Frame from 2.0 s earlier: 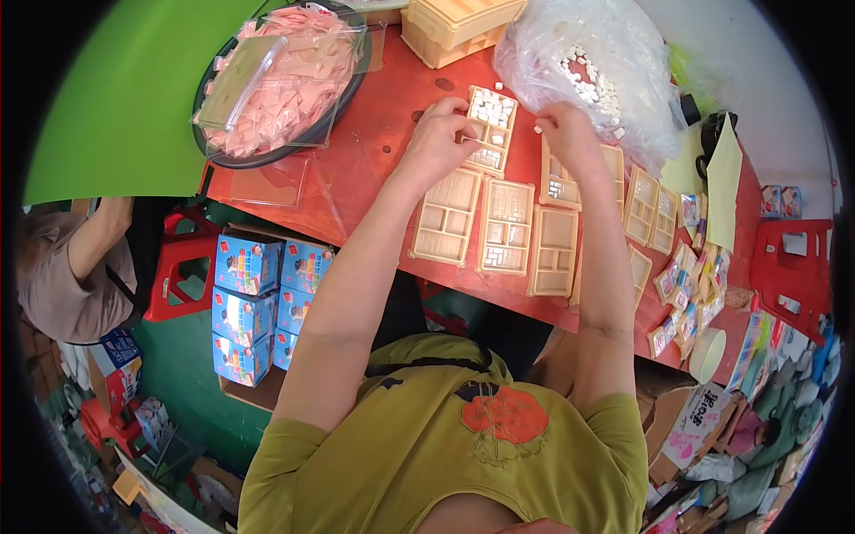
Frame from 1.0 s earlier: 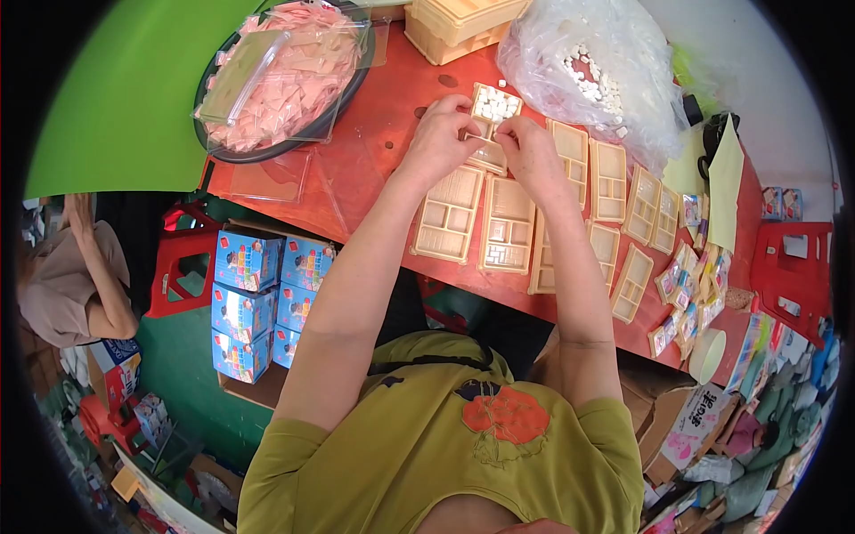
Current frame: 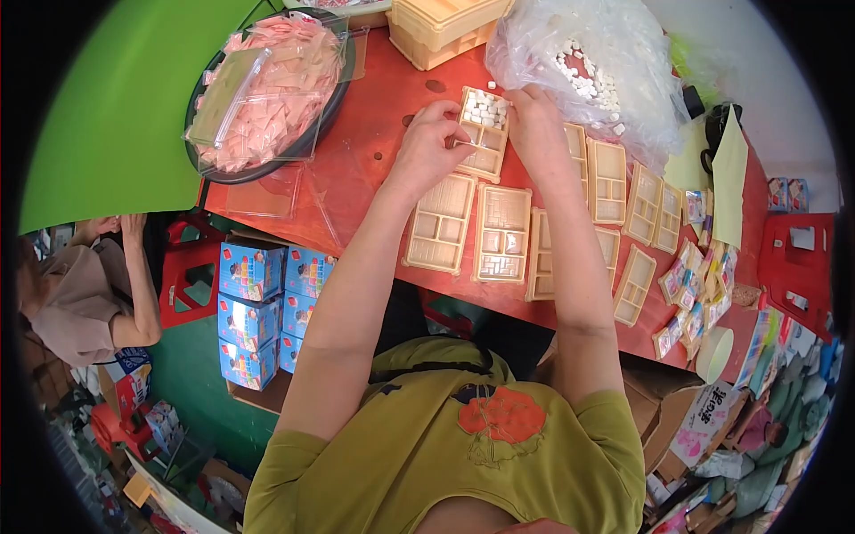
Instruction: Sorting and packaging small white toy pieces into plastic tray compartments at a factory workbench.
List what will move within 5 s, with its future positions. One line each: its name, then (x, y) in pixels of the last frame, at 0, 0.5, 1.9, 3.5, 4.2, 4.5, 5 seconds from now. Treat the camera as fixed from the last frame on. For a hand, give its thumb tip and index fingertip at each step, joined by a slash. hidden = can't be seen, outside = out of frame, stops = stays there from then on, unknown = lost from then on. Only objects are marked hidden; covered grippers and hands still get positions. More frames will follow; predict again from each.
left hand: (468, 149)/(463, 141) (465, 147)/(461, 138) (464, 144)/(460, 134) (520, 119)/(514, 122) (481, 87)/(479, 85) (518, 99)/(521, 99) (554, 183)/(551, 173)
right hand: (511, 106)/(510, 98) (574, 129)/(570, 114) (589, 96)/(586, 87) (586, 148)/(587, 146) (551, 52)/(560, 39) (555, 45)/(558, 39) (563, 60)/(570, 52)

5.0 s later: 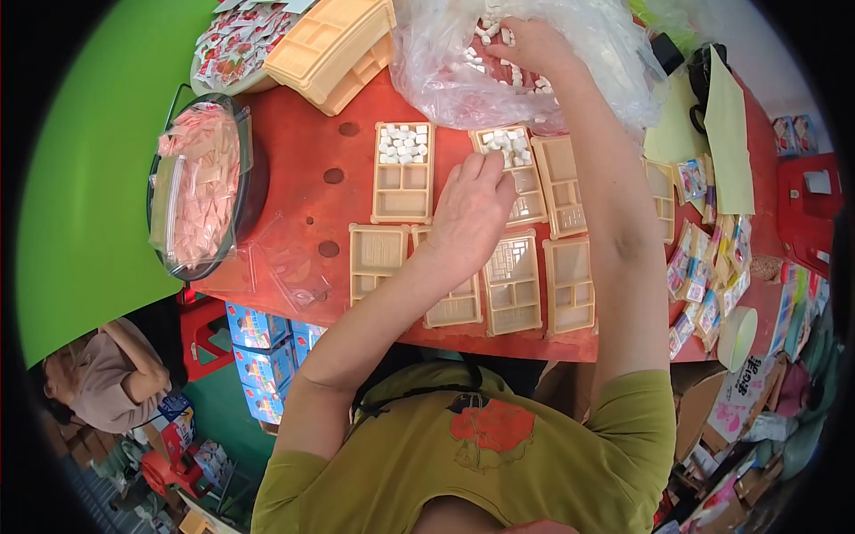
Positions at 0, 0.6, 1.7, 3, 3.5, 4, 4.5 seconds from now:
beige compartment tray: (513, 175) (484, 160) (485, 170) stops
beige compartment tray: (562, 184) (562, 184) (561, 198) (558, 196) (561, 208) stops
handful of small white pieces: hidden (528, 50) (554, 167) stops
left hand: (503, 199)/(497, 189) (515, 202)/(515, 190) (542, 214)/(544, 206) (541, 218)/(544, 213) (475, 183)/(475, 178) (464, 170)/(464, 164) (542, 187)/(541, 182)
right hand: (500, 44)/(507, 32) (518, 55)/(518, 42) (573, 164)/(556, 147) (576, 150)/(558, 138) (540, 130)/(561, 132) (567, 140)/(566, 132) (558, 109)/(574, 107)

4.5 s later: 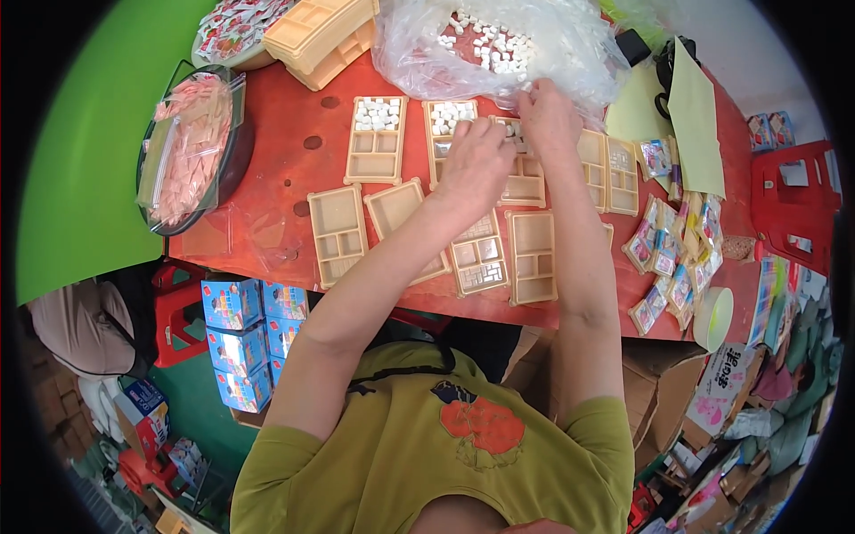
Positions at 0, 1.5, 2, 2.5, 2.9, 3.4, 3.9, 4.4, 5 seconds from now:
handful of small white pieces: hidden (556, 50) (596, 134) (584, 150) stops
left hand: (503, 157)/(503, 153) (519, 202)/(511, 192) (548, 127)/(549, 113) (553, 136)/(557, 130) (547, 151)/(548, 140) (494, 165)/(495, 146) (539, 184)/(539, 169) (566, 184)/(568, 167) (568, 167)/(566, 164)
right hand: (521, 91)/(537, 90) (532, 45)/(535, 42) (577, 132)/(583, 126) (593, 149)/(586, 127) (552, 86)/(549, 75) (516, 62)/(510, 52) (589, 99)/(586, 93) (597, 141)/(595, 139) (626, 147)/(621, 143)

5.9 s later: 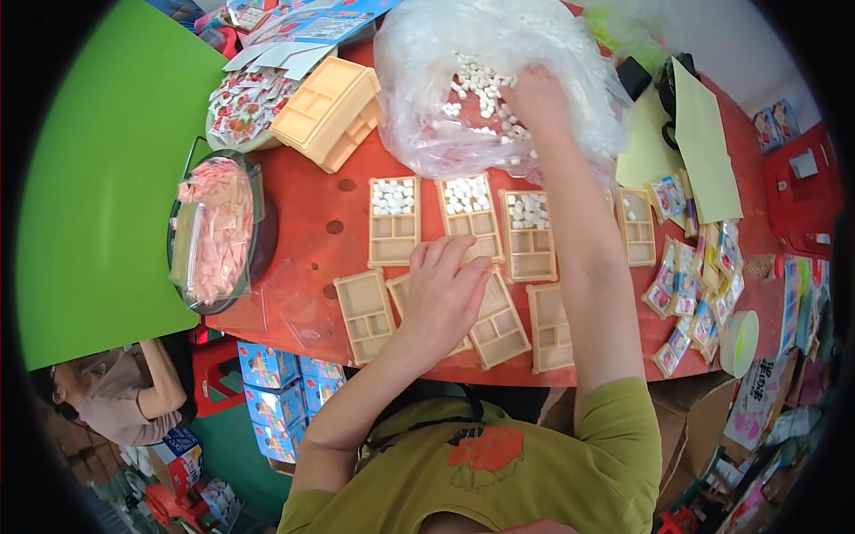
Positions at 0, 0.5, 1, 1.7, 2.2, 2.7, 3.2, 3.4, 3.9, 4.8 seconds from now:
handful of small white pieces: hidden (523, 96) (648, 197) (632, 205) stops
left hand: (487, 280)/(489, 263) (497, 273)/(499, 256) (560, 288)/(562, 276) (557, 232)/(557, 230) (625, 204)/(632, 199) (522, 325)/(534, 312) (474, 352)/(481, 336) (461, 356)/(468, 341) (466, 357)/(472, 348) (453, 354)/(459, 342)
right hand: (523, 84)/(524, 79) (516, 101)/(514, 93) (636, 193)/(636, 188) (650, 197)/(646, 186) (654, 211)/(652, 199) (632, 200)/(630, 193) (617, 184)/(617, 177) (611, 197)/(607, 188) (602, 213)/(606, 207) (533, 121)/(543, 92)

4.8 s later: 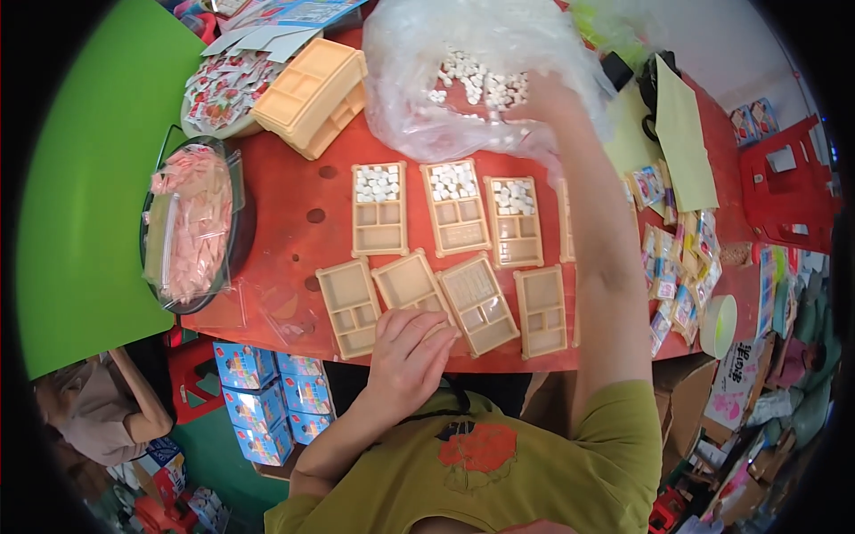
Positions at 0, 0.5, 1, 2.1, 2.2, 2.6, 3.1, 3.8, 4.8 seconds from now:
beige compartment tray: (414, 294) (414, 294) (414, 294) (414, 294) (414, 294) (414, 294) (414, 294) (408, 306) (402, 306)
handful of small white pieces: hidden hidden (520, 119) (332, 291) stops
handful of small white pieces: hidden hidden hidden hidden hidden hidden (536, 81) (387, 289) (401, 280)
left hand: (445, 343)/(452, 330) (445, 343)/(445, 328) (402, 353)/(373, 328) (379, 333)/(361, 320) (376, 333)/(358, 316) (383, 333)/(361, 318) (433, 356)/(431, 334) (415, 349)/(412, 343) (378, 284)/(377, 274)
right hand: (516, 111)/(526, 83) (524, 89)/(518, 72) (506, 136)/(497, 111) (434, 189)/(424, 184) (470, 143)/(465, 131) (494, 81)/(507, 68) (524, 71)/(522, 62) (405, 276)/(393, 273) (426, 239)/(431, 230)

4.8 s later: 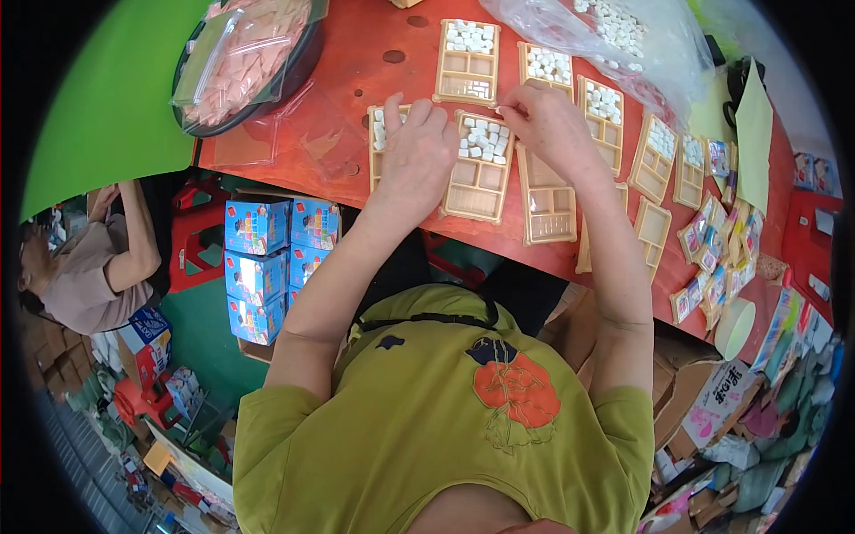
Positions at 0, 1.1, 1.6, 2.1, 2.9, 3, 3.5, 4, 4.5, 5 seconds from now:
beige compartment tray: (548, 198) (542, 188) (544, 184) (536, 177) stops
left hand: (446, 140)/(448, 129) (558, 249)/(569, 225) (540, 249)/(547, 228) (538, 239)/(542, 223) (504, 183)/(513, 172) (503, 176)/(514, 167) (527, 172)/(535, 163) (539, 196)/(543, 189) (538, 191)/(541, 184) (603, 230)/(607, 218)
right hand: (510, 110)/(516, 106) outside outside (543, 146)/(544, 130) (630, 149)/(611, 147) (616, 143)/(596, 141) (595, 115)/(573, 114) (640, 172)/(618, 170) (557, 195)/(556, 186) (628, 200)/(627, 190)

